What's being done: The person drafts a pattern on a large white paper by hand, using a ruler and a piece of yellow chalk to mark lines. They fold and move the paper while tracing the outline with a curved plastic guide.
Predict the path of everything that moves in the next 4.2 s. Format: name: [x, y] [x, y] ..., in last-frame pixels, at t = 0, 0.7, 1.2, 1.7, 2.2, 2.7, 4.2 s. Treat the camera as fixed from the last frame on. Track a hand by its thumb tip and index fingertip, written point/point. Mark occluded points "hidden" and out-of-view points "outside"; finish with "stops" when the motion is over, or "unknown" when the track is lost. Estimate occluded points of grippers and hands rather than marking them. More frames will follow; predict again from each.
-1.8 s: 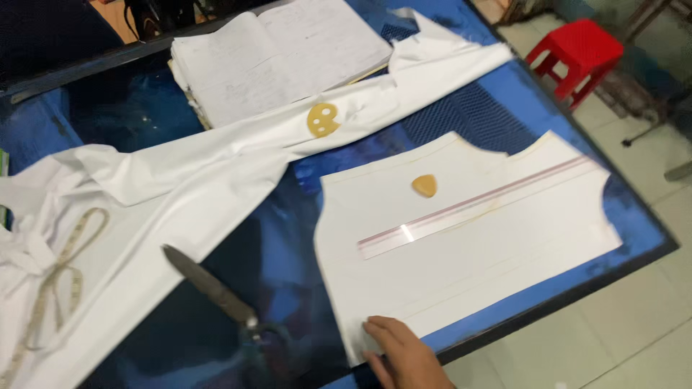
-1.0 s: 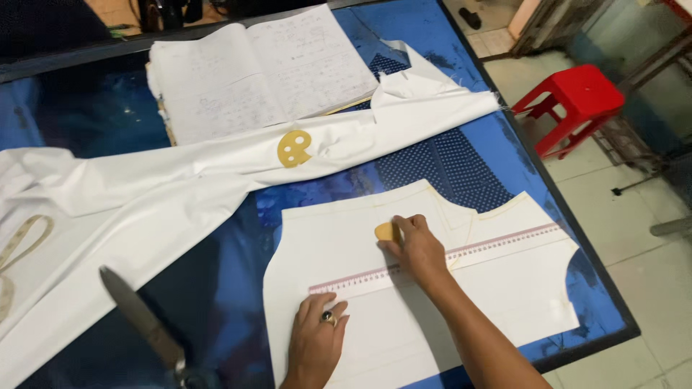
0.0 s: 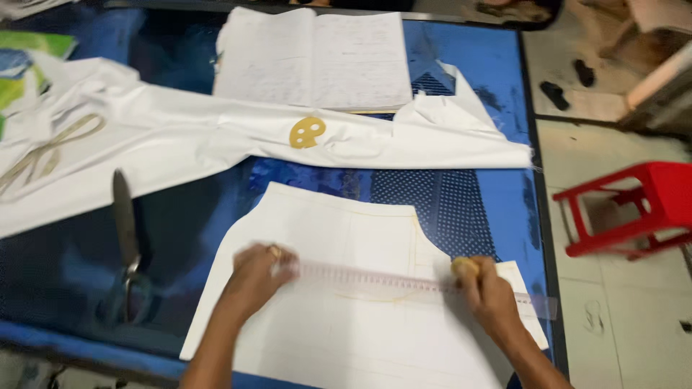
yellow tailor's chalk: [464, 267] [441, 173] [436, 205] [437, 207] stops
clear plastic ruler: [411, 287] [415, 190] [401, 199] stops
white cut pattern piece: [362, 303] [357, 283] [335, 298] [334, 299] [329, 301] stops
left hand: [294, 270]/[296, 264] [226, 304]/[215, 318] [185, 310]/[165, 316] [343, 308]/[326, 278] [210, 256]/[201, 250] [309, 281]/[293, 245] [410, 309]/[385, 274]
right hand: [464, 269]/[465, 262] [439, 172]/[443, 176] [433, 206]/[437, 206] [436, 213]/[444, 199] [392, 370]/[397, 340] [381, 386]/[397, 337] [439, 218]/[450, 196]

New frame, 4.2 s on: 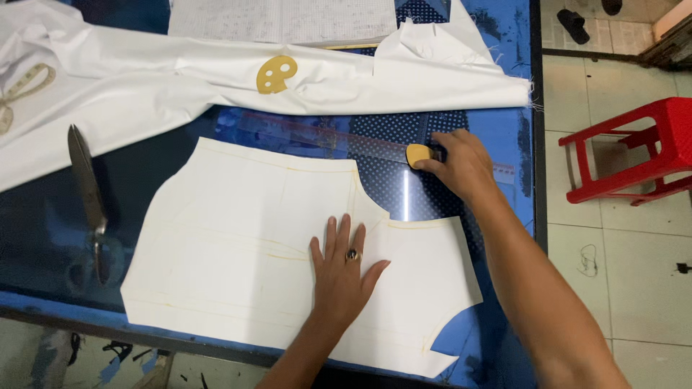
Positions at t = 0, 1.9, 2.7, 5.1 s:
yellow tailor's chalk: [418, 156] outside [499, 235] hidden
clear plastic ruler: [373, 149] [474, 314] [479, 317] [439, 280]
left hand: [384, 262]/[359, 227] [456, 280]/[450, 245] [459, 281]/[451, 246] [391, 239]/[361, 213]
right hand: [420, 165]/[434, 141] outside [489, 241]/[499, 225] unknown

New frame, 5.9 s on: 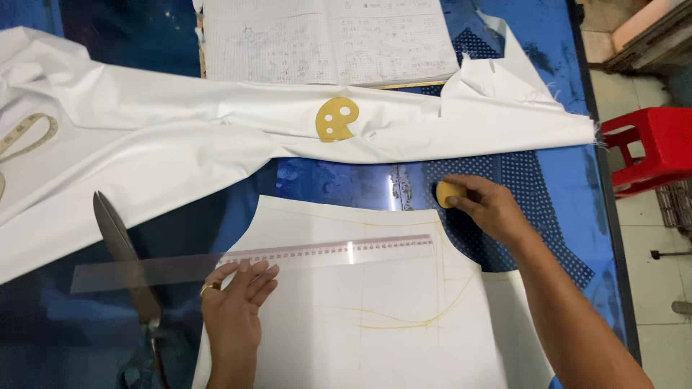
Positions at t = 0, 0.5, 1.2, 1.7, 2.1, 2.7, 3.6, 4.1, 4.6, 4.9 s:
yellow tailor's chalk: [450, 193] [452, 212] [439, 206] [415, 207] [396, 207] [349, 203] [255, 191] [389, 251] [499, 285] [436, 311]
clear plastic ruler: [254, 265] [289, 253] [281, 244] [278, 243] [256, 233] [232, 219] [220, 217] [272, 255] [399, 293] [370, 317]
large tailor's scissors: [141, 297] [141, 297] [141, 297] [141, 297] [141, 297] [141, 297] [141, 297] [141, 297] [133, 284] [103, 263]
left hand: [245, 263]/[236, 266] [284, 251]/[270, 256] [280, 243]/[265, 251] [278, 241]/[261, 253] [252, 231]/[234, 244] [224, 219]/[209, 229] [203, 211]/[192, 215] [268, 256]/[255, 260] [162, 307]/[123, 300] [103, 311]/[92, 286]
right hand: [451, 202]/[446, 180] [451, 209]/[439, 198] [439, 208]/[431, 200] [418, 210]/[413, 200] [398, 215]/[396, 205] [350, 209]/[352, 202] [256, 196]/[259, 190] [390, 249]/[386, 246] [499, 279]/[498, 278] [434, 308]/[433, 310]

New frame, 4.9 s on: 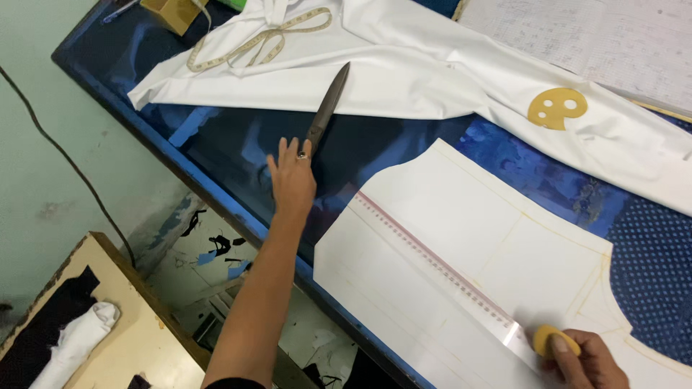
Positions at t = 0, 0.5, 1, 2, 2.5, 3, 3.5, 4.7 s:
yellow tailor's chalk: [554, 343] [547, 335] [548, 336] [486, 197] [464, 243] [447, 246] [366, 191] [553, 278]
clear plastic ruler: [476, 303] [463, 294] [460, 293] [457, 292] [451, 297] [442, 290] [436, 282] [468, 306]
white cut pattern piece: [487, 286] [487, 286] [487, 286] [471, 288] [449, 298] [435, 296] [428, 289] [475, 333]
large tailor's scissors: [317, 132] [307, 145] stops
left hand: [302, 162]/[306, 142] [399, 243]/[378, 219] [424, 263]/[377, 217] [429, 268]/[390, 225] [430, 269]/[398, 222] [425, 274]/[402, 248] [421, 274]/[396, 248] [435, 256]/[417, 230]
right hand: [555, 338]/[551, 340] [551, 332]/[546, 336] [551, 336]/[548, 343] [483, 201]/[494, 200] [460, 245]/[466, 241] [448, 254]/[445, 247] [366, 188]/[368, 179] [565, 280]/[559, 273]

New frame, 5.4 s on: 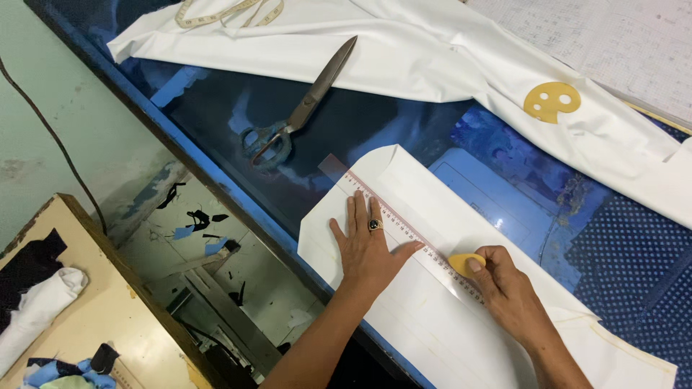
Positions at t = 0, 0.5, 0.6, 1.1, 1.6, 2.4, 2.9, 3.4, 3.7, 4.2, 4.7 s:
yellow tailor's chalk: [466, 264] [470, 272] [468, 274] [466, 278] [471, 274] [503, 234] [475, 225] [417, 199] [367, 171] [363, 177] [463, 261]
clear plastic ruler: [438, 270] [434, 277] [434, 277] [434, 281] [437, 286] [439, 284] [430, 273] [419, 283] [407, 274] [406, 277] [439, 287]
white cut pattern piece: [460, 286] [460, 286] [460, 286] [460, 286] [460, 286] [460, 286] [449, 281] [425, 285] [414, 280] [417, 286] [436, 308]
left hand: [422, 242]/[373, 195] [416, 249]/[368, 203] [417, 249]/[368, 202] [415, 251]/[365, 203] [414, 251]/[367, 202] [412, 244]/[368, 204] [399, 238]/[367, 191] [377, 234]/[376, 216] [377, 238]/[373, 221] [368, 246]/[371, 225] [376, 234]/[372, 222]
right hand: [473, 260]/[473, 267] [476, 270]/[474, 275] [476, 271]/[473, 277] [473, 275]/[472, 284] [480, 268]/[476, 273] [502, 235]/[508, 227] [478, 223]/[482, 219] [420, 199]/[421, 194] [372, 168]/[372, 156] [365, 178]/[364, 171] [465, 264]/[456, 251]

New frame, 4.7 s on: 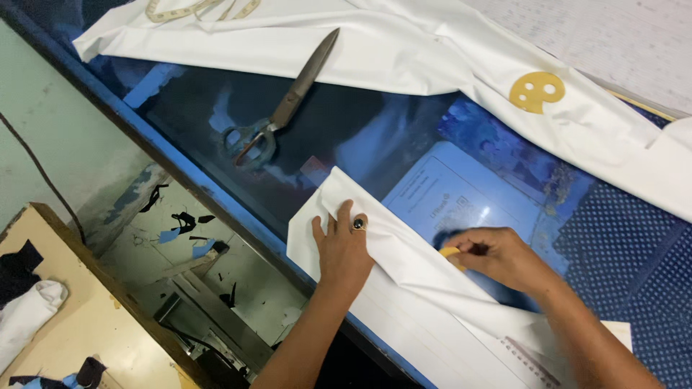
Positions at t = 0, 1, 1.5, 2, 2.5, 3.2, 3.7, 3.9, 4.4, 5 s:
yellow tailor's chalk: [452, 256] [579, 298] [561, 339] outside [369, 385] outside [530, 355] [525, 326] [473, 287] [429, 339]
clear plastic ruler: [429, 283] [433, 280] [435, 272] [407, 291] [408, 297] [412, 290] [411, 286] [412, 285] [406, 297] [406, 302]
white cut pattern piece: [427, 303] [451, 288] [451, 288] [451, 288] [451, 288] [444, 286] [423, 264] [422, 259] [398, 236] [395, 236]
left hand: [364, 232]/[360, 220] [415, 261]/[418, 239] [390, 248]/[394, 229] [406, 262]/[406, 261] [421, 286]/[448, 253] [417, 286]/[442, 260] [414, 286]/[437, 258] [415, 287]/[453, 256] [430, 260]/[455, 251] [426, 254]/[454, 251]
right hand: [454, 259]/[445, 246] [584, 303]/[581, 308] [562, 347]/[569, 342] outside/[455, 377] outside/[373, 384] outside [538, 357]/[527, 356] [520, 325]/[517, 323] [467, 283]/[482, 283] [436, 339]/[442, 324]

